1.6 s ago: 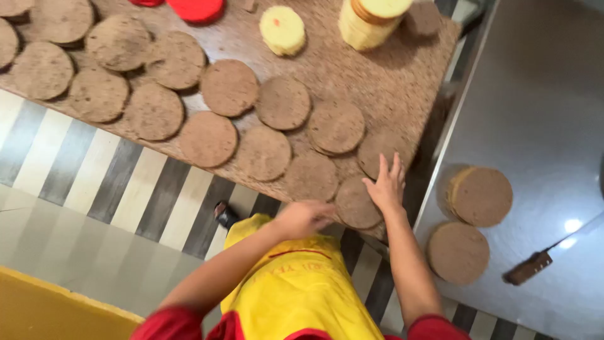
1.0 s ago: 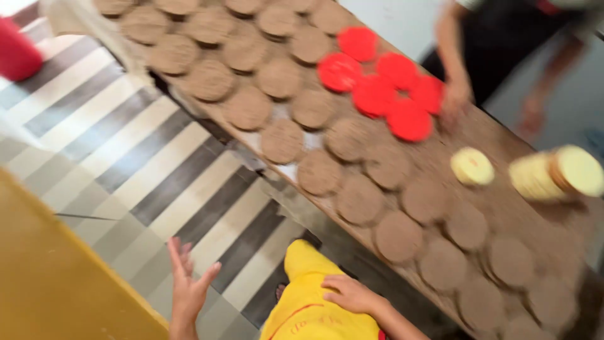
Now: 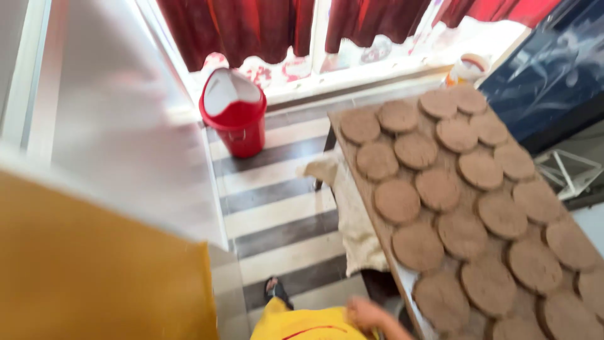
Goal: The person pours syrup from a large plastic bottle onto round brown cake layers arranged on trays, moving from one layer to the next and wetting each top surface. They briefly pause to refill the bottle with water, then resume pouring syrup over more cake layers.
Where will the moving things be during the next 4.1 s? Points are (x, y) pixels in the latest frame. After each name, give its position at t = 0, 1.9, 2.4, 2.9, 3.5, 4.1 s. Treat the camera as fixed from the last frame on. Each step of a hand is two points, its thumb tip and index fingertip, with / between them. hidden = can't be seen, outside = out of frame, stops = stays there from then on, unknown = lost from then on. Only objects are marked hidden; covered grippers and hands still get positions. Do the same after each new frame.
large plastic syrup bottle with blue cap and label: hidden outside outside outside outside (404, 24)

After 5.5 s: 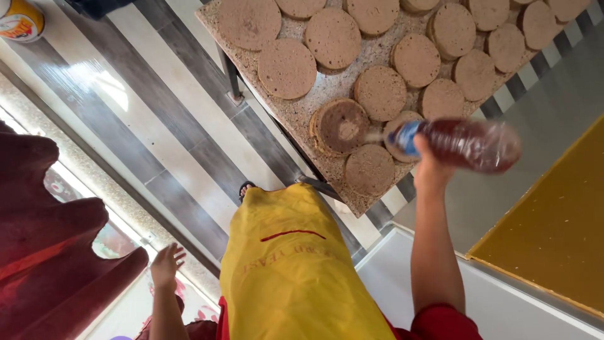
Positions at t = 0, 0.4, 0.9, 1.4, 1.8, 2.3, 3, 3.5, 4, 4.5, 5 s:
large plastic syrup bottle with blue cap and label: (458, 144) (436, 149) (476, 133) (553, 155) (505, 175) (495, 167) (515, 194) (564, 178) (564, 122) (551, 100) (563, 113)
left hand: (174, 244)/(176, 243) (191, 245)/(192, 243) (271, 218)/(269, 216) (293, 288)/(294, 290) (264, 273)/(266, 273) (269, 277)/(269, 277) (276, 275)/(274, 274) (309, 264)/(309, 264) (324, 267)/(323, 267) (338, 269)/(336, 269) (351, 257)/(350, 258)
right hand: (415, 139)/(444, 122) (395, 150)/(419, 127) (431, 133)/(447, 108) (498, 160)/(506, 127) (460, 175)/(460, 149) (453, 165)/(473, 147) (465, 190)/(474, 171) (514, 169)/(516, 145) (514, 124)/(524, 102) (507, 103)/(520, 84) (520, 118)/(530, 94)

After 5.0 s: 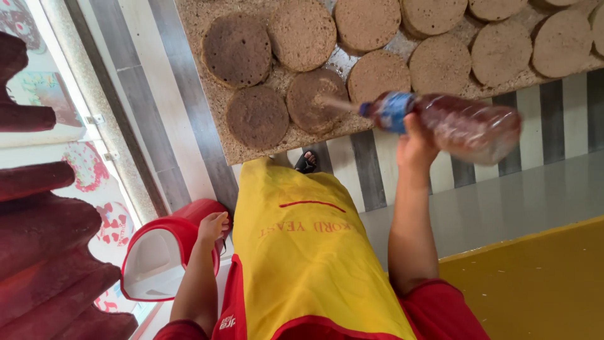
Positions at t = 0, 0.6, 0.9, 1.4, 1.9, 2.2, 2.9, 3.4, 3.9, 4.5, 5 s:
large plastic syrup bottle with blue cap and label: (447, 124) (444, 149) (460, 125) (410, 24) (399, 27) outside outside (487, 9) (513, 8) outside outside
left hand: (224, 213)/(227, 214) (202, 210)/(204, 212) (196, 192)/(200, 194) (192, 200)/(196, 202) (224, 217)/(227, 219) (231, 213)/(233, 214) (242, 206)/(244, 207) (245, 203)/(247, 205) (252, 194)/(253, 195) (268, 208)/(267, 210) (284, 203)/(283, 206)
right hand: (413, 119)/(447, 100) (402, 145)/(423, 121) (419, 110)/(449, 93) (364, 30)/(400, 2) (359, 27)/outside outside outside (444, 15)/outside (472, 4)/outside outside outside

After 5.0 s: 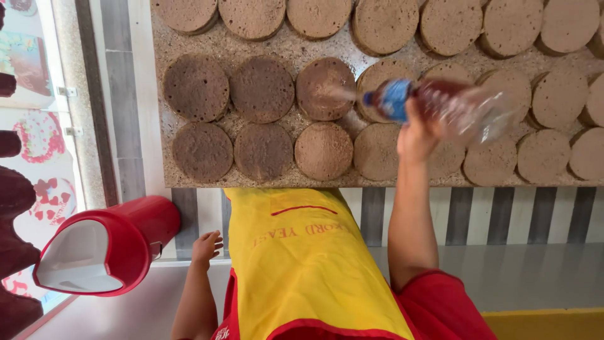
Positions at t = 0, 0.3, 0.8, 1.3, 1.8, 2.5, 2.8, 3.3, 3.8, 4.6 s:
large plastic syrup bottle with blue cap and label: (442, 107) (452, 108) (406, 173) (390, 191) (400, 200) (435, 183) (514, 230) (516, 176) (500, 151) (504, 174)
left hand: (218, 231)/(218, 232) (217, 232)/(217, 232) (209, 235)/(210, 238) (191, 227)/(194, 227) (173, 225)/(177, 224) (220, 220)/(222, 220) (220, 227)/(222, 226) (234, 229)/(234, 228) (245, 237)/(243, 237) (266, 246)/(265, 245)
right hand: (415, 104)/(451, 88) (422, 106)/(457, 88) (381, 168)/(408, 151) (368, 182)/(401, 165) (375, 184)/(410, 172) (410, 169)/(438, 157) (472, 204)/(505, 191) (489, 165)/(519, 161) (479, 146)/(507, 145) (486, 167)/(523, 155)

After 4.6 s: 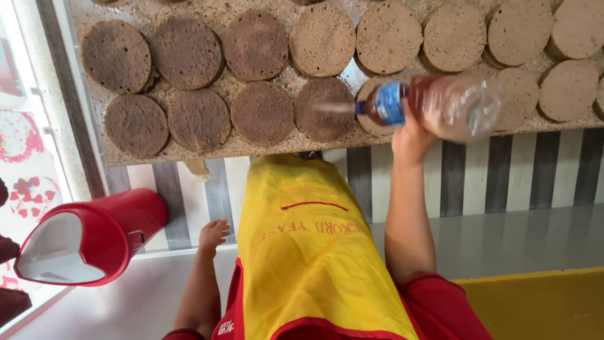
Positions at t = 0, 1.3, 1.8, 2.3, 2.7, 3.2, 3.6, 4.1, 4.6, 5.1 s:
large plastic syrup bottle with blue cap and label: (434, 107) outside outside outside outside outside outside outside outside (526, 43)
left hand: (224, 218)/(226, 219) (203, 213)/(206, 216) (234, 203)/(235, 205) (244, 201)/(245, 202) (256, 201)/(256, 204) (268, 197)/(268, 197) (282, 219)/(282, 220) (290, 208)/(289, 209) (289, 220)/(287, 221) (255, 198)/(257, 196)
right hand: (411, 99)/(455, 83) outside outside outside outside outside outside outside outside (494, 47)/(526, 34)

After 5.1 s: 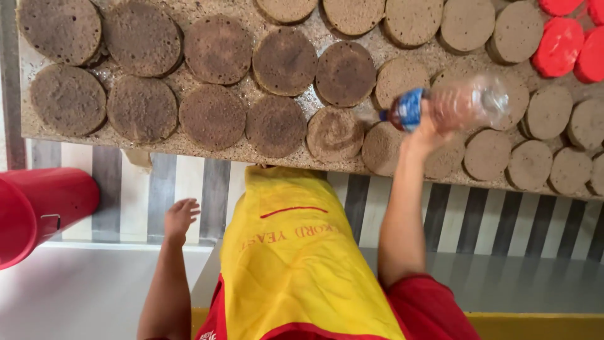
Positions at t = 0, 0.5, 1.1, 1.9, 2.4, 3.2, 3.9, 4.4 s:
large plastic syrup bottle with blue cap and label: (448, 106) (429, 89) (444, 144) (514, 157) (460, 130) (480, 140) (509, 131) (570, 82)
left hand: (192, 201)/(196, 199) (185, 241)/(186, 242) (213, 212)/(215, 210) (239, 229)/(238, 229) (241, 212)/(241, 212) (361, 169)/(361, 159) (263, 259)/(264, 257) (259, 222)/(259, 221)
right hand: (423, 103)/(450, 98) (410, 87)/(422, 87) (428, 136)/(467, 128) (484, 149)/(503, 143) (458, 124)/(466, 123) (474, 133)/(515, 134) (498, 125)/(519, 114) (530, 78)/(543, 65)

